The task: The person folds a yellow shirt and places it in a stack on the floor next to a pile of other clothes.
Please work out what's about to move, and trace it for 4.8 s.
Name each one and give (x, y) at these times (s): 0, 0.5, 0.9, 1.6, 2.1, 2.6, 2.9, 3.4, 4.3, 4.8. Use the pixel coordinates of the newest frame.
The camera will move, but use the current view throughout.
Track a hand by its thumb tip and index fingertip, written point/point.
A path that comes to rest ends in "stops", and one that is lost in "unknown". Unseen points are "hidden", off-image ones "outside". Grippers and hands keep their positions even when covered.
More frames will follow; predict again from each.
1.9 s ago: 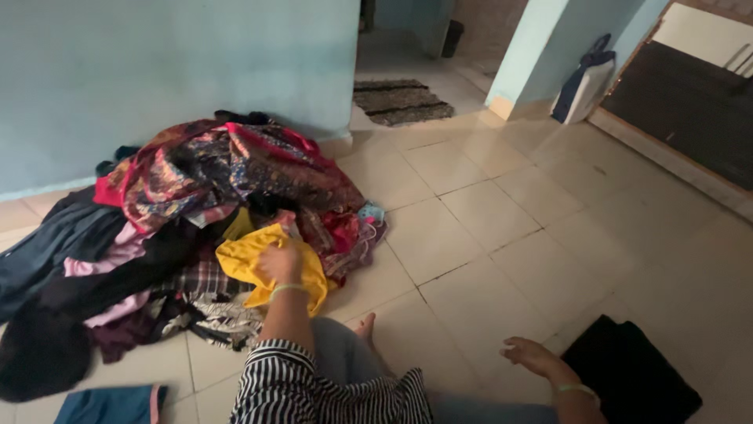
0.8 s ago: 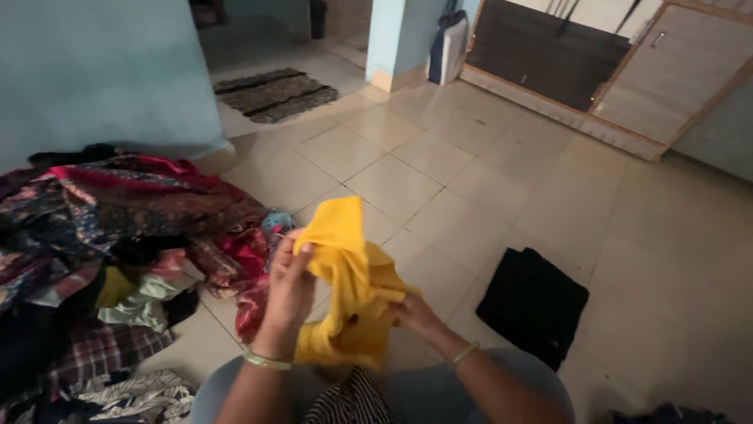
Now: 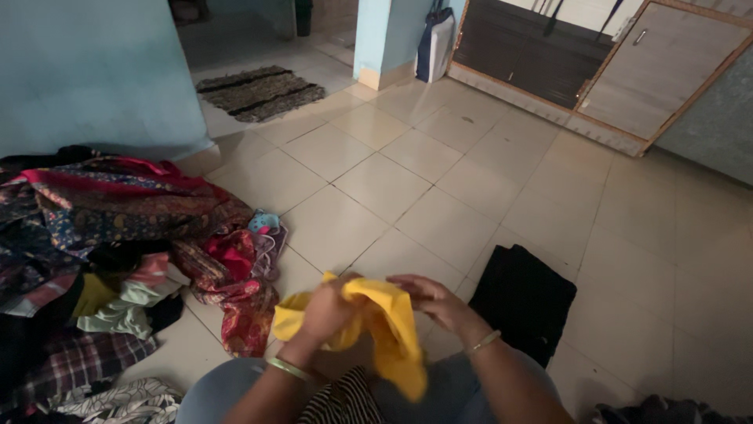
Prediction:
yellow polo shirt: (371, 318) (327, 288) (325, 290) (354, 285) (390, 323) (358, 294) (359, 286) (362, 274) (386, 240) (409, 339)
left hand: (364, 297)/(360, 281) (328, 276)/(324, 262) (323, 276)/(323, 262) (328, 277)/(330, 259) (313, 309)/(343, 271) (335, 300)/(325, 281) (333, 316)/(307, 302) (339, 299)/(339, 300) (281, 239)/(277, 211) (270, 268)/(284, 259)
right hand: (409, 306)/(396, 281) (370, 349)/(366, 294) (358, 333)/(361, 290) (402, 274)/(398, 264) (479, 279)/(460, 261) (424, 288)/(427, 286) (415, 330)/(411, 332) (408, 306)/(403, 308) (501, 244)/(491, 250) (554, 266)/(540, 267)

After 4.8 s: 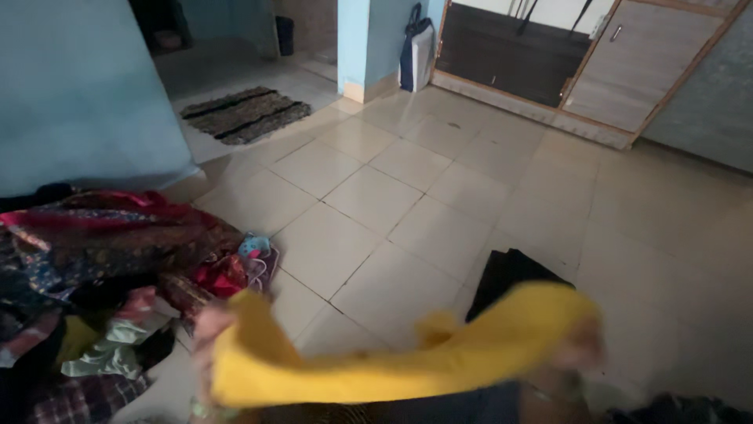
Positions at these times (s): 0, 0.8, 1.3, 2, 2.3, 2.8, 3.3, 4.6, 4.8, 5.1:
yellow polo shirt: (400, 367) (362, 243) (365, 275) (365, 280) (365, 281) (364, 283) (360, 256) (357, 294) (358, 311) (359, 324)
left hand: (249, 304)/(263, 293) (296, 292)/(306, 278) (313, 322)/(311, 324) (315, 342)/(313, 338) (316, 340)/(314, 340) (324, 344)/(320, 332) (375, 315)/(375, 307) (359, 374)/(357, 361) (359, 401)/(356, 389) (362, 420)/(363, 409)
right hand: (544, 277)/(530, 279) (466, 267)/(461, 263) (442, 307)/(433, 298) (440, 322)/(444, 321) (446, 324)/(451, 325) (440, 318)/(447, 321) (385, 307)/(385, 294) (386, 282)/(373, 289) (404, 273)/(394, 276) (406, 258)/(408, 263)

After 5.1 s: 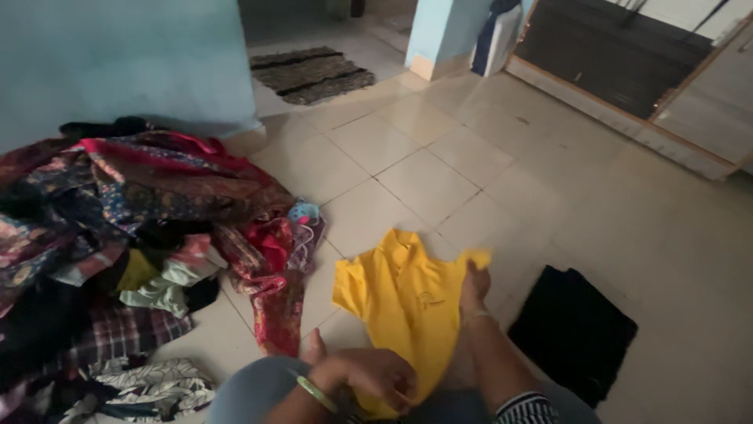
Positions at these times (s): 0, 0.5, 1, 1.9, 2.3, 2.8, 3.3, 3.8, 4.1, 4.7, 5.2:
yellow polo shirt: (407, 312) (386, 302) (383, 294) (411, 289) (427, 291) (411, 274) (404, 293) (393, 295) (394, 295) (403, 295) (400, 294)
left hand: (403, 413)/(403, 400) (402, 420)/(401, 405) (403, 415)/(402, 400) (334, 280)/(336, 265) (305, 254)/(299, 249) (289, 246)/(282, 241) (310, 239)/(286, 226) (320, 291)/(301, 286) (311, 296)/(296, 292) (310, 269)/(304, 264) (318, 265)/(314, 258)
right hand: (464, 255)/(464, 260) (346, 281)/(357, 274) (336, 283)/(344, 275) (536, 256)/(525, 247) (544, 282)/(543, 271) (538, 273)/(538, 277) (502, 249)/(512, 229) (480, 323)/(490, 312) (480, 321)/(484, 308) (463, 282)/(463, 264) (431, 271)/(428, 266)

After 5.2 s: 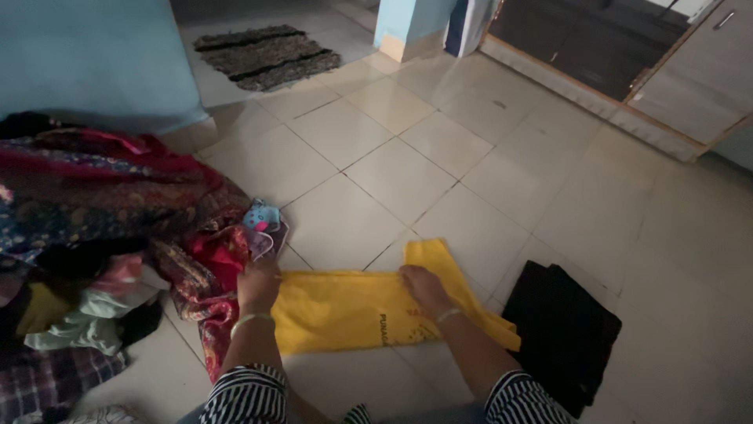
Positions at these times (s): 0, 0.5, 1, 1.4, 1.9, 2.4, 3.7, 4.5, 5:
left hand: (277, 278)/(273, 270) (266, 266)/(262, 258) (320, 294)/(306, 275) (327, 300)/(307, 276) (326, 299)/(305, 276) (325, 298)/(303, 274) (325, 298)/(303, 276) (326, 297)/(303, 274) (374, 286)/(366, 268)
right hand: (404, 279)/(401, 273) (404, 272)/(409, 269) (354, 318)/(351, 289) (402, 301)/(405, 273) (448, 252)/(451, 245) (454, 242)/(450, 236) (406, 254)/(412, 234) (436, 251)/(453, 234) (446, 265)/(444, 259)

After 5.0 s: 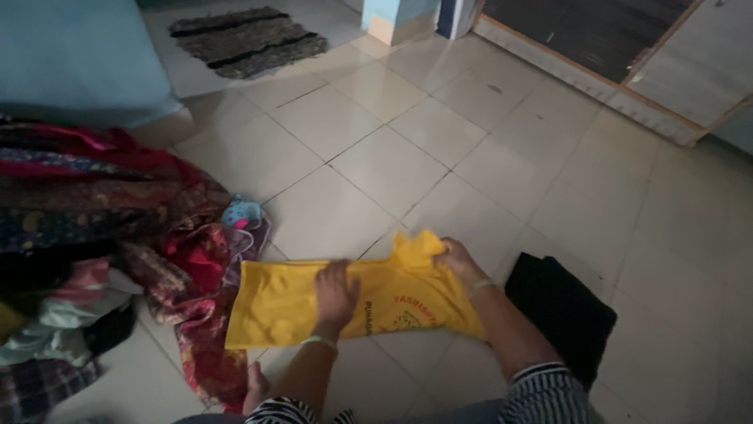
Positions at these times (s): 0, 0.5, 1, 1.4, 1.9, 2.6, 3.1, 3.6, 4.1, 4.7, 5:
yellow polo shirt: (359, 300) (356, 303) (351, 301) (350, 301) (351, 296) (359, 296) (367, 296) (357, 292) (375, 295) stops
left hand: (356, 280)/(347, 261) (399, 308)/(409, 284) (401, 313)/(403, 289) (402, 315)/(403, 288) (303, 257)/(293, 246) (269, 295)/(254, 288) (260, 280)/(251, 270) (253, 256)/(237, 251) (322, 289)/(321, 271) (310, 326)/(307, 280) (302, 320)/(285, 281)
right hand: (431, 257)/(429, 250) (454, 264)/(452, 261) (394, 280)/(401, 255) (422, 251)/(444, 241) (424, 270)/(436, 252) (370, 294)/(381, 281) (325, 318)/(335, 291) (316, 320)/(327, 293) (343, 291)/(355, 272) (334, 293)/(353, 265) (316, 322)/(327, 290)

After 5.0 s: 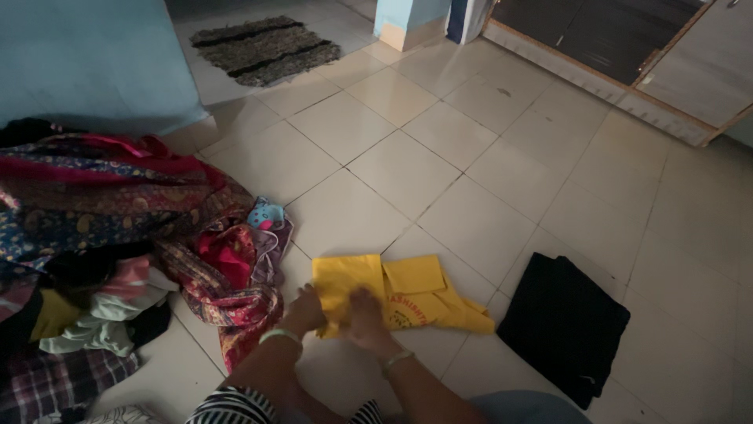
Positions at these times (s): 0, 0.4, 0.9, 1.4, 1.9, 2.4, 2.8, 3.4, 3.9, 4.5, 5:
yellow polo shirt: (394, 294) (394, 295) (394, 300) (382, 307) (392, 299) (382, 290) (349, 293) stops
left hand: (325, 321)/(308, 283) (318, 296)/(311, 287) (315, 285)/(313, 283) (326, 298)/(303, 279) (369, 311)/(362, 294) (393, 329)/(383, 314) (304, 271)/(329, 270) (329, 296)/(328, 292) (326, 294)/(314, 290) (332, 272)/(326, 272) (349, 291)/(327, 284)
right hand: (339, 323)/(349, 292) (331, 332)/(326, 307) (326, 348)/(325, 338) (389, 293)/(404, 284) (453, 299)/(462, 301) (447, 278)/(440, 277) (372, 304)/(375, 286) (359, 320)/(351, 300) (356, 317)/(356, 296) (357, 310)/(357, 292) (355, 306)/(354, 296)

